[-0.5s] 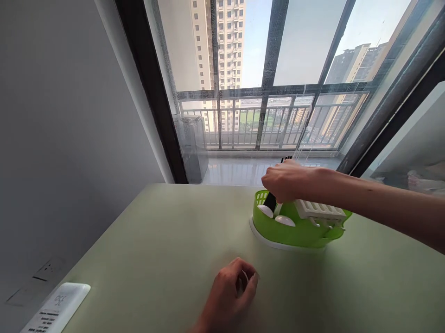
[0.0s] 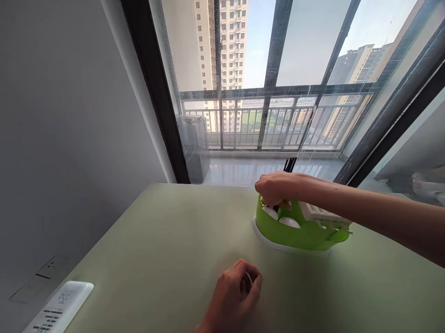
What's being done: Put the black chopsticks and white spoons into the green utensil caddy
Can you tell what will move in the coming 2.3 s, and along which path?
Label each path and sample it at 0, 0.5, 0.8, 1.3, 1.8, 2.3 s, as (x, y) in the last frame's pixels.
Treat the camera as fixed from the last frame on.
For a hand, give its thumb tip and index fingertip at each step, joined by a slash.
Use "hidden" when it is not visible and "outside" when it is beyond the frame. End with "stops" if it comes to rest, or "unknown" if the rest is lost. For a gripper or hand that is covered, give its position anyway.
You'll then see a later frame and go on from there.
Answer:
green utensil caddy: (301, 225) (301, 225) (301, 225) (313, 226) (346, 216) (359, 214)
white spoon: hidden (262, 201) (262, 201) (274, 200) (311, 192) (325, 189)
right hand: (264, 204)/(268, 204) (253, 193)/(267, 202) (261, 188)/(267, 195) (282, 181)/(292, 192) (324, 175)/(330, 183) (341, 171)/(347, 180)

